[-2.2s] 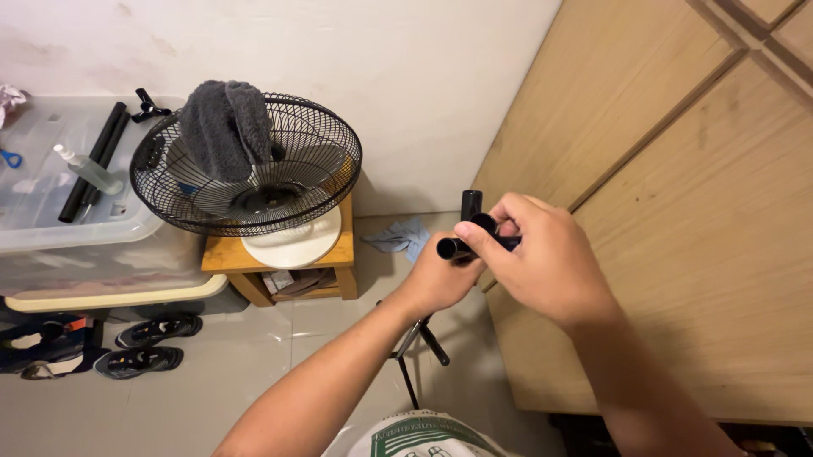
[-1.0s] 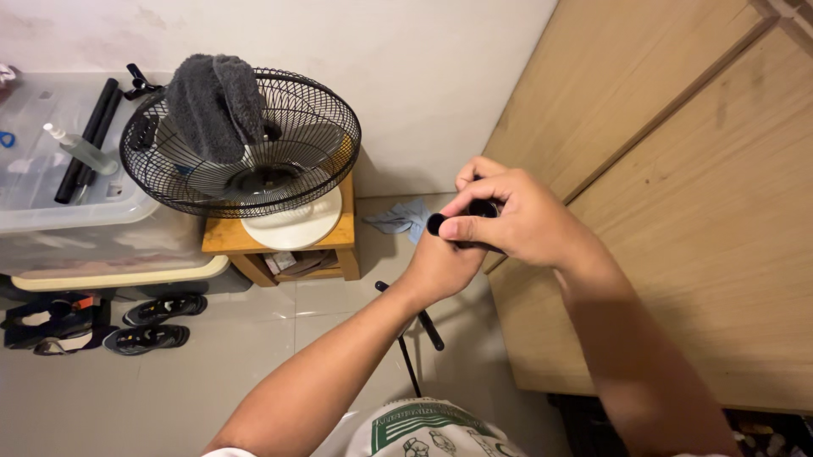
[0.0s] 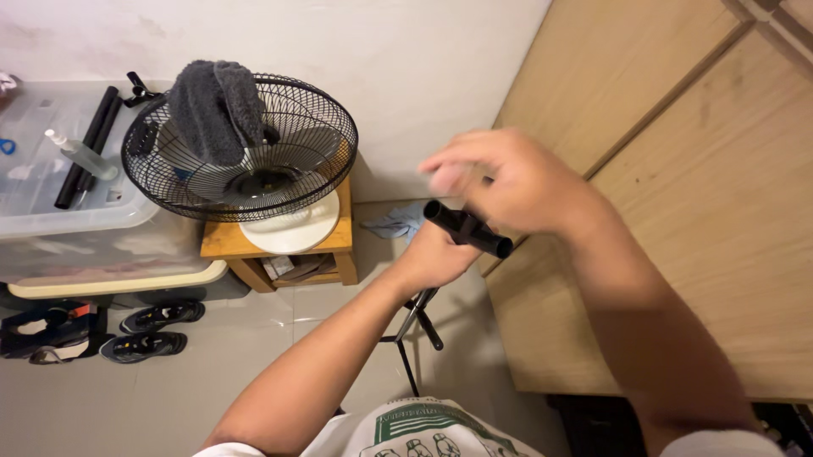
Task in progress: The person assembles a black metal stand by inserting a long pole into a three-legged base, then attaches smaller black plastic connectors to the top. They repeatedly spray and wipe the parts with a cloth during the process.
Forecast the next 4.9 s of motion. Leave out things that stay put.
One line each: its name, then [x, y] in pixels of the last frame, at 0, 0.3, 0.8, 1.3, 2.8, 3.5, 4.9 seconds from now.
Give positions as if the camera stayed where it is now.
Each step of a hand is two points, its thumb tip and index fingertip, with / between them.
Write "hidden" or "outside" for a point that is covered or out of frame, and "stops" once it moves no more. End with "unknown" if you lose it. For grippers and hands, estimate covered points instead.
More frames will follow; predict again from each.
black metal stand: [426, 298] [421, 303] [424, 301] [425, 312] [433, 320] [439, 303] [362, 300]
black plastic multi-way connector: [467, 228] [460, 231] [495, 239] [517, 246] [538, 241] [502, 232] [492, 243]
left hand: [490, 239]/[486, 233] [491, 241]/[492, 218] [487, 254]/[486, 250] [478, 248]/[471, 224] [500, 251]/[491, 217] [519, 245]/[496, 244] [146, 285]/[142, 252]
right hand: [444, 181]/[431, 172] [418, 200]/[444, 229] [435, 231]/[430, 235] [435, 258]/[442, 238] [452, 243]/[455, 224] [500, 161]/[464, 184] [392, 223]/[374, 220]

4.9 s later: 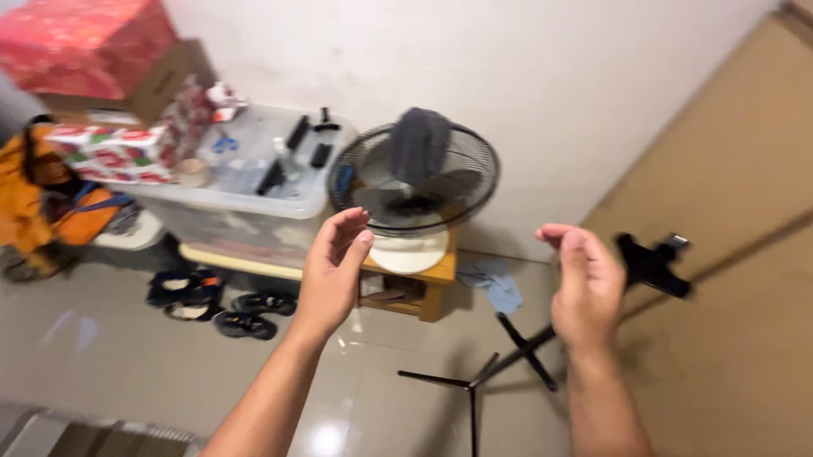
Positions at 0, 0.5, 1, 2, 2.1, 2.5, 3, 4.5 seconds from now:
small clear spray bottle: [287, 161] [287, 161] [287, 161] [293, 154] [300, 162] [330, 200] [339, 220] [399, 299]
short black peg: [320, 155] [320, 155] [320, 155] [320, 155] [320, 155] [320, 155] [321, 147] [372, 267]
left hand: [367, 234]/[364, 213] [291, 232]/[288, 222] [303, 187]/[297, 185] [299, 154]/[292, 146] [300, 164]/[298, 160] [324, 149]/[317, 144] [322, 158]/[317, 155] [378, 244]/[395, 258]
right hand: [572, 233]/[546, 230] [455, 197]/[450, 195] [410, 153]/[412, 146] [288, 176]/[309, 145] [286, 179]/[313, 149] [310, 199]/[323, 202] [328, 207]/[335, 213] [426, 256]/[393, 288]

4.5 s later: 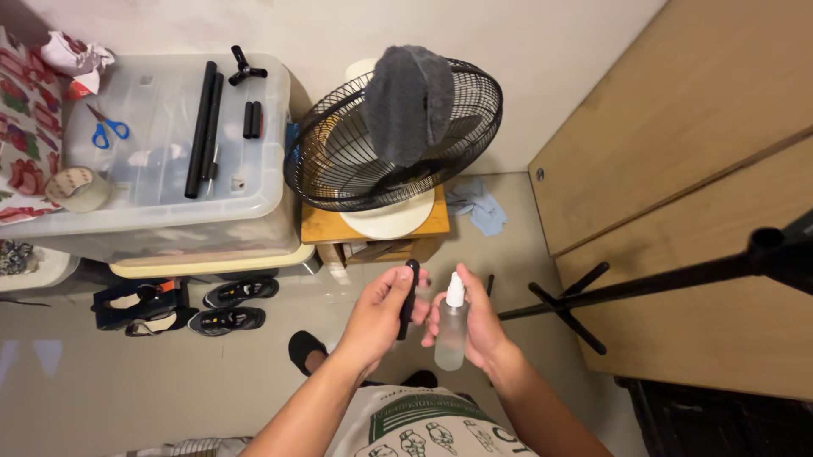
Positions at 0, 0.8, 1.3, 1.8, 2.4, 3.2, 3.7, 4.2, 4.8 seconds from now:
small clear spray bottle: [451, 328] [470, 337] [467, 345] [463, 350] [465, 327] [297, 209] [279, 166] [248, 155] [248, 155]
dark gray cloth: [409, 103] [409, 103] [409, 103] [409, 103] [409, 103] [409, 103] [409, 103] [409, 103] [424, 130]
short black peg: [406, 300] [426, 303] [416, 288] [413, 288] [416, 301] [237, 257] [206, 244] [199, 220] [295, 199]
left hand: [407, 272]/[429, 279] [424, 277]/[430, 276] [396, 259]/[423, 256] [394, 259]/[418, 257] [398, 267]/[432, 264] [211, 238]/[241, 226] [180, 225]/[213, 217] [177, 198]/[208, 191] [279, 165]/[313, 167]
right hand: [466, 266]/[440, 317] [472, 283]/[452, 322] [461, 296]/[449, 335] [455, 301]/[445, 342] [471, 272]/[449, 308] [279, 194]/[285, 198] [257, 153]/[266, 153] [235, 135]/[254, 121] [433, 116]/[449, 116]

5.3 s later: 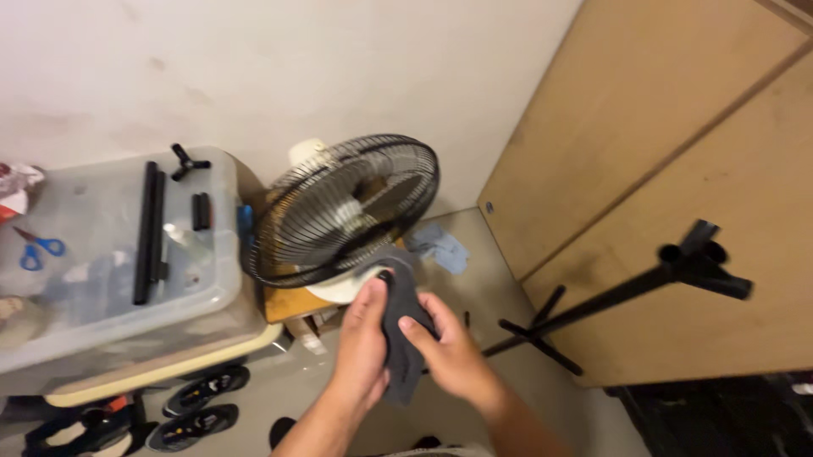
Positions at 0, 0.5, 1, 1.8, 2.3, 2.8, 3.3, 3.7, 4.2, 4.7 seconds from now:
dark gray cloth: [403, 324] [467, 370] [462, 371] [465, 373] [480, 358] [486, 352] [464, 355] [458, 362] [511, 374] [639, 413]
short black peg: [385, 286] [465, 319] [460, 340] [454, 357] [450, 368] [447, 385] [429, 402] [432, 414] [490, 401] [650, 378]
left hand: [377, 287]/[398, 277] [431, 313]/[444, 302] [429, 316]/[470, 316] [453, 330]/[473, 331] [442, 340]/[459, 333] [456, 370]/[455, 371] [455, 403]/[457, 394] [458, 436]/[432, 410] [482, 428]/[469, 428] [653, 403]/[623, 393]
right hand: [400, 318]/[394, 302] [468, 347]/[456, 342] [467, 346]/[445, 347] [455, 350]/[444, 353] [493, 326]/[476, 318] [507, 301]/[478, 313] [486, 314]/[468, 311] [486, 335]/[460, 343] [556, 369]/[534, 359] [669, 357]/[650, 360]

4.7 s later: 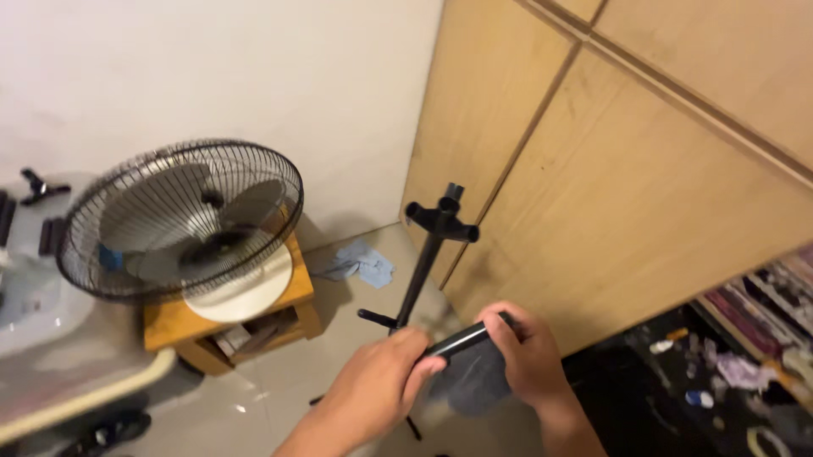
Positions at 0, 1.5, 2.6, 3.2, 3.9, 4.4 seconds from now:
black metal stand: [414, 292] [398, 309] [386, 306] [382, 312] [375, 289] [373, 293]
black plastic multi-way connector: [442, 220] [425, 204] [418, 209] [416, 208] [386, 191] [388, 188]
dark gray cloth: [473, 378] [480, 283] [530, 213] [512, 254] [517, 149] [453, 227]
short black peg: [462, 339] [480, 228] [491, 233] [474, 232] [456, 207] [456, 218]
left hand: [440, 358]/[423, 356] [455, 218]/[443, 227] [451, 238]/[424, 198] [450, 235]/[418, 211] [420, 219]/[399, 198] [427, 219]/[399, 195]
right hand: [490, 319]/[482, 326] [483, 218]/[498, 217] [505, 240]/[487, 214] [466, 228]/[470, 218] [459, 225]/[445, 192] [443, 213]/[442, 200]

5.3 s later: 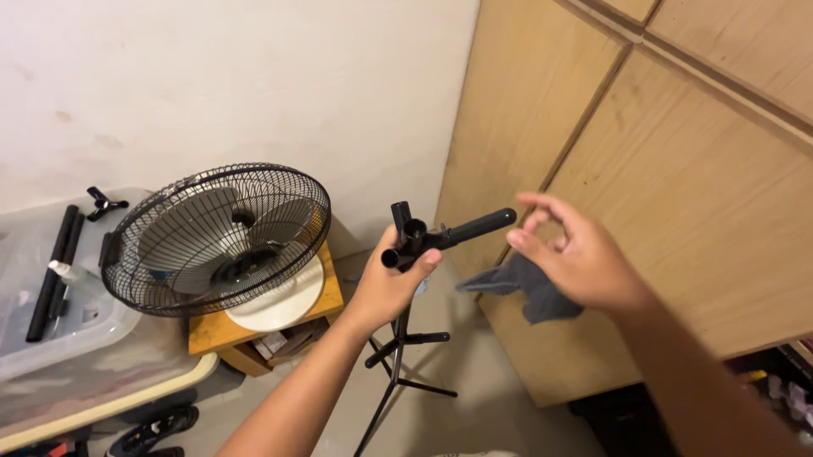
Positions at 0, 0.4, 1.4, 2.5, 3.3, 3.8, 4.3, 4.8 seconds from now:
black metal stand: [401, 328] [304, 320] stops
black plastic multi-way connector: [410, 240] [428, 249] [428, 249] hidden hidden hidden hidden hidden
small clear spray bottle: [79, 278] [79, 278] [79, 278] [69, 290] [74, 296] [102, 298] [118, 301] [135, 307]
dark gray cloth: [527, 286] [516, 352] [256, 414] [208, 177] [206, 195] stops
left hand: [439, 256]/[424, 241] [428, 301]/[394, 274] [231, 414]/[232, 413] [96, 287]/[61, 280] [79, 296]/[82, 287] [135, 261]/[120, 250] [153, 267]/[149, 260] [151, 268]/[141, 267]
right hand: [514, 241]/[516, 206] [501, 311]/[493, 305] [244, 420]/[239, 379] [157, 207]/[155, 189] [76, 324]/[90, 281] [83, 323]/[107, 305] [98, 327]/[115, 314] [114, 335]/[132, 322]

